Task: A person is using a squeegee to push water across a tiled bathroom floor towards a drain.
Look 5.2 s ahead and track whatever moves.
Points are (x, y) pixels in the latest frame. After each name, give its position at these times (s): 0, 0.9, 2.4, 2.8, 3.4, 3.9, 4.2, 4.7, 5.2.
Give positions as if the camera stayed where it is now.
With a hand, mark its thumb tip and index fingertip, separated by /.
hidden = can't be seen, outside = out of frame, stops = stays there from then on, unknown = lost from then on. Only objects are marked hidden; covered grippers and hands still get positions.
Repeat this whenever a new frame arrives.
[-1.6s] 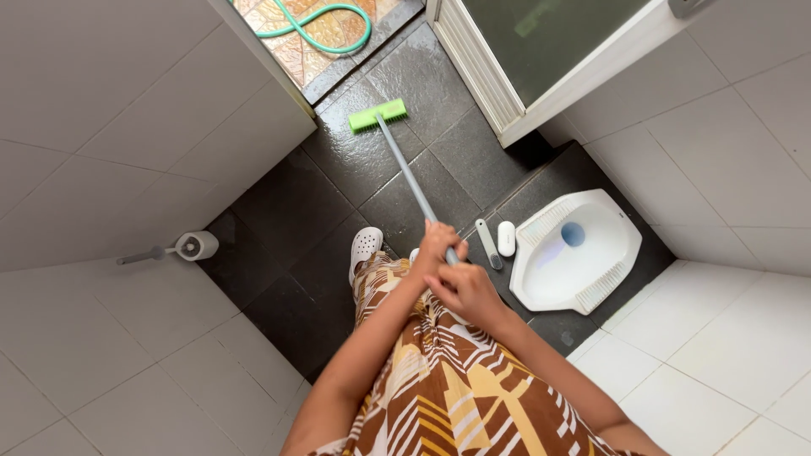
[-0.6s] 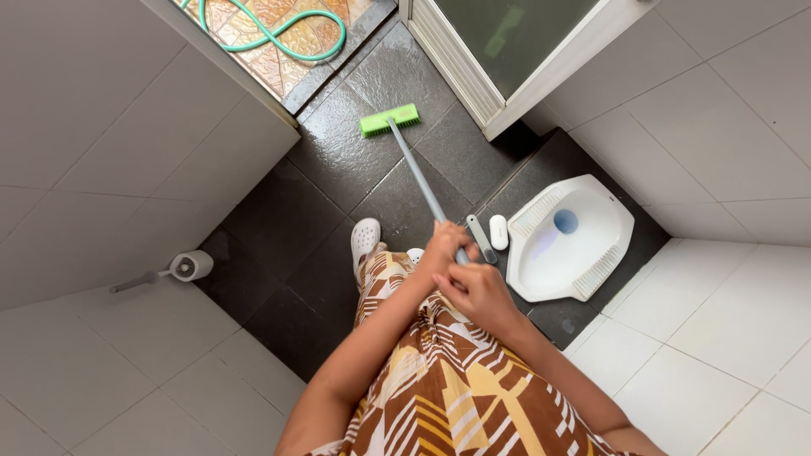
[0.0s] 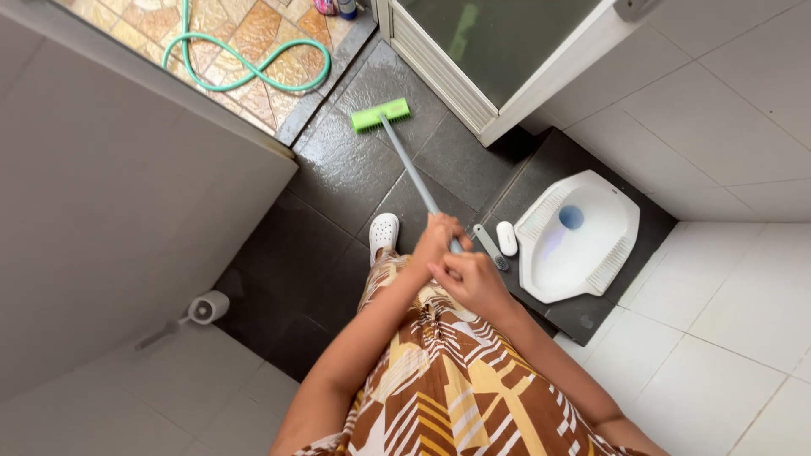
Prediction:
green floor brush with long grey handle: (405, 158) (378, 111) (375, 79) (381, 107) (390, 132) (380, 122) (385, 139) (368, 127) (356, 125)
left hand: (467, 242)/(462, 252) (440, 216)/(430, 226) (426, 188)/(419, 194) (444, 216)/(433, 223) (455, 226)/(447, 240) (438, 199)/(430, 215) (451, 223)/(441, 238) (444, 206)/(436, 219) (445, 201)/(437, 215)
right hand: (432, 272)/(446, 282) (394, 231)/(405, 245) (379, 191)/(392, 204) (394, 227)/(408, 243) (412, 257)/(428, 266) (398, 237)/(416, 243) (411, 264)/(431, 272) (405, 245)/(426, 253) (413, 236)/(429, 242)

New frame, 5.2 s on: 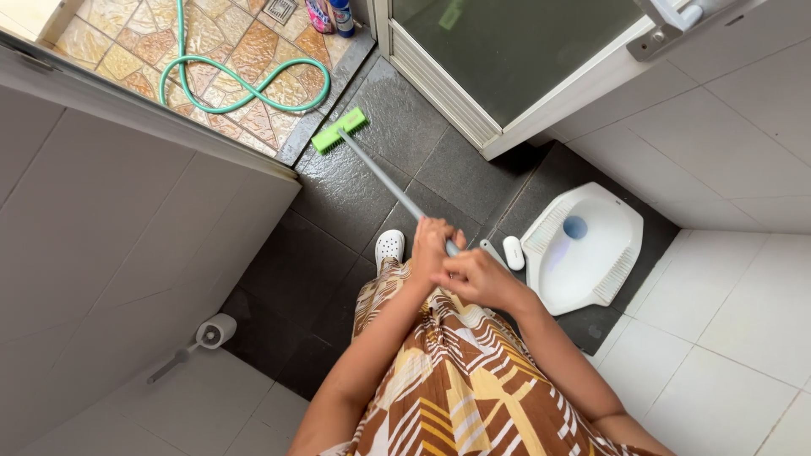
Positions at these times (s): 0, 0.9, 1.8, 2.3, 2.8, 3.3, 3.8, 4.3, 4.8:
green floor brush with long grey handle: (374, 167) (381, 220) (379, 248) (372, 286) (359, 329) (333, 337) (315, 352) (316, 355) (323, 361)
left hand: (463, 236)/(455, 249) (470, 280)/(462, 294) (462, 295)/(453, 309) (468, 320)/(461, 336) (463, 355)/(455, 373) (428, 355)/(425, 372) (409, 366)/(403, 383) (416, 376)/(412, 391) (427, 378)/(423, 395)
right hand: (437, 281)/(453, 286) (445, 343)/(461, 344) (444, 353)/(460, 356) (452, 396)/(468, 393) (446, 446)/(465, 445) (410, 446)/(423, 440) (387, 451)/(402, 446) outside/(413, 455) outside

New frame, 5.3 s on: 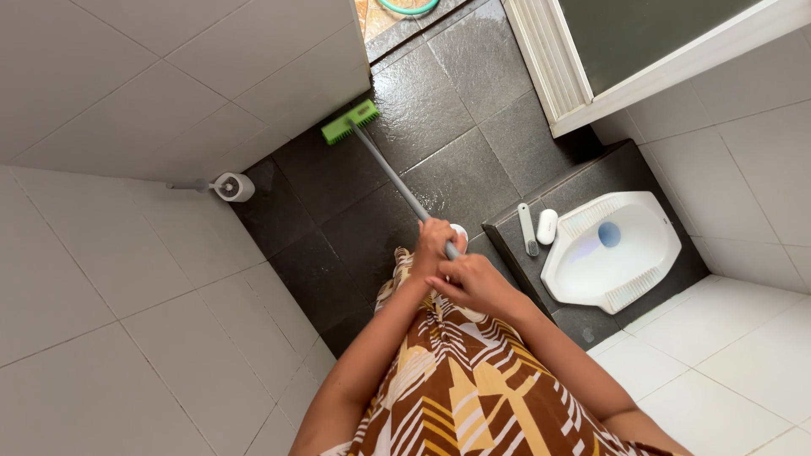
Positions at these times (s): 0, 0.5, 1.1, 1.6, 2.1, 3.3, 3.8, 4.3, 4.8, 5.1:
green floor brush with long grey handle: (383, 163) (389, 149) (401, 143) (405, 153) (424, 175) (466, 182) (481, 141) (519, 129) (544, 135) (554, 106)
left hand: (464, 236)/(454, 246) (463, 223)/(450, 235) (464, 222)/(451, 236) (469, 234)/(457, 246) (486, 264)/(471, 276) (487, 276)/(471, 275) (496, 237)/(488, 231) (533, 218)/(508, 223) (557, 226)/(532, 236) (552, 198)/(531, 207)
right hand: (431, 285)/(445, 288) (431, 265)/(445, 269) (429, 261)/(444, 268) (432, 276)/(446, 280) (445, 308)/(462, 315) (443, 331)/(453, 323) (452, 253)/(468, 271) (485, 233)/(503, 256) (527, 242)/(548, 268) (523, 211)/(539, 233)

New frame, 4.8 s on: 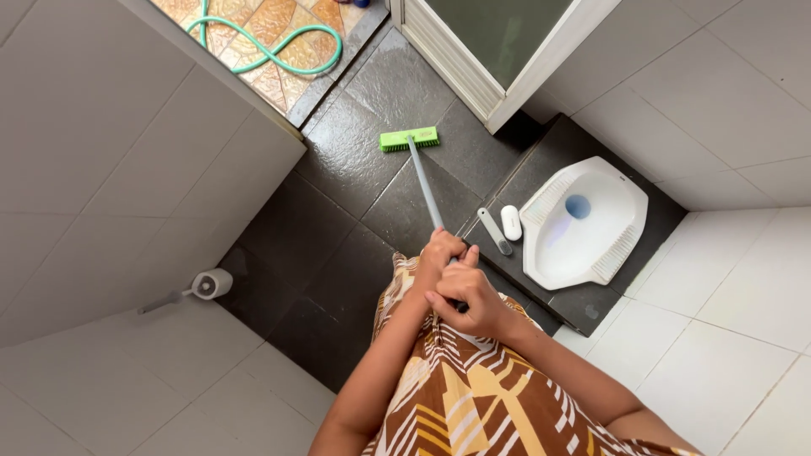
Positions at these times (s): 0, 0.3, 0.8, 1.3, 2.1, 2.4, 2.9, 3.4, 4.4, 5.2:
green floor brush with long grey handle: (423, 179) (428, 146) (436, 152) (435, 153) (396, 100) (382, 60) (368, 46) (356, 43) (344, 39) (349, 59)
left hand: (477, 250)/(458, 267) (469, 221)/(453, 236) (478, 223)/(463, 240) (487, 230)/(473, 244) (442, 187)/(433, 200) (422, 150)/(412, 161) (412, 146)/(402, 156) (396, 137)/(386, 152) (387, 132)/(381, 143) (377, 161)/(369, 171)
right hand: (426, 294)/(457, 310) (424, 258)/(449, 272) (438, 262)/(464, 276) (448, 268)/(474, 282) (393, 210)/(415, 226) (367, 157)/(387, 177) (346, 148)/(367, 167) (327, 139)/(349, 162) (311, 119)/(330, 143) (304, 160)/(324, 181)

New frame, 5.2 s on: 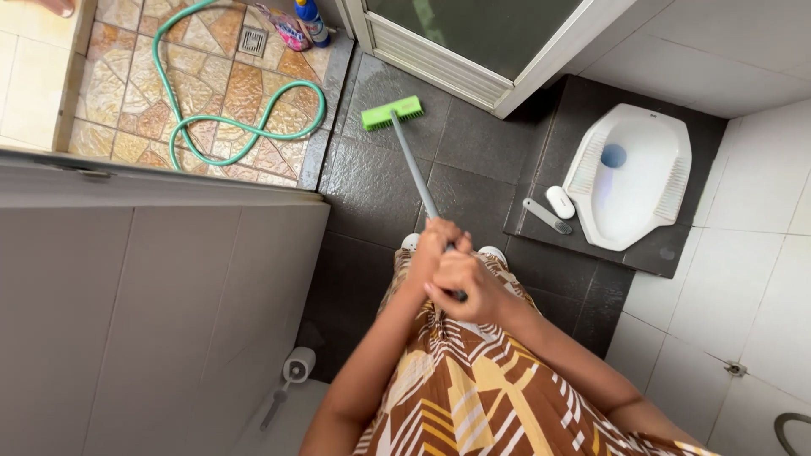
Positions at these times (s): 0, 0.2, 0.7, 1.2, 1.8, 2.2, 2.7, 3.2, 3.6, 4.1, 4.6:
green floor brush with long grey handle: (411, 160) (414, 148) (448, 174) (480, 201) (495, 247) (508, 258) (520, 282) (533, 290) (546, 279) (564, 286) (564, 312)
left hand: (469, 238)/(463, 250) (469, 230)/(464, 239) (499, 258)/(488, 271) (517, 286)/(511, 294) (526, 317)/(517, 322) (531, 325)/(519, 334) (542, 358)/(531, 367) (553, 368)/(536, 377) (554, 349)/(537, 356) (571, 365)/(552, 371) (580, 383)/(563, 392)
right hand: (428, 288)/(453, 299) (428, 274)/(450, 287) (458, 306)/(488, 325) (488, 338)/(511, 354) (494, 372)/(515, 386) (495, 377)/(515, 393) (503, 407)/(525, 429) (517, 424)/(540, 448) (525, 396)/(542, 422) (543, 405)/(558, 431) (551, 429)/(562, 452)

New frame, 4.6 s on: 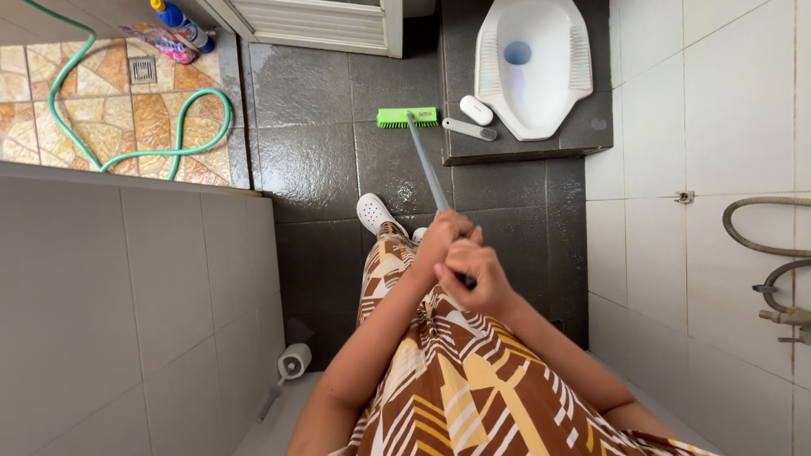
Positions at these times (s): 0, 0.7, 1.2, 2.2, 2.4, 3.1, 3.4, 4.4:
green floor brush with long grey handle: (426, 162) (432, 169) (418, 171) (406, 191) (404, 185) (398, 198) (394, 199) (389, 202)
left hand: (481, 235)/(471, 251) (486, 262)/(476, 275) (463, 268)/(450, 282) (444, 290)/(432, 302) (445, 276)/(430, 285) (439, 285)/(427, 298) (439, 291)/(428, 303) (436, 294)/(423, 308)
right hand: (436, 269)/(457, 289) (441, 299)/(467, 318) (416, 321)/(436, 329) (395, 320)/(416, 338) (397, 304)/(416, 327) (386, 317)/(408, 335) (386, 322)/(407, 340) (381, 330)/(403, 347)

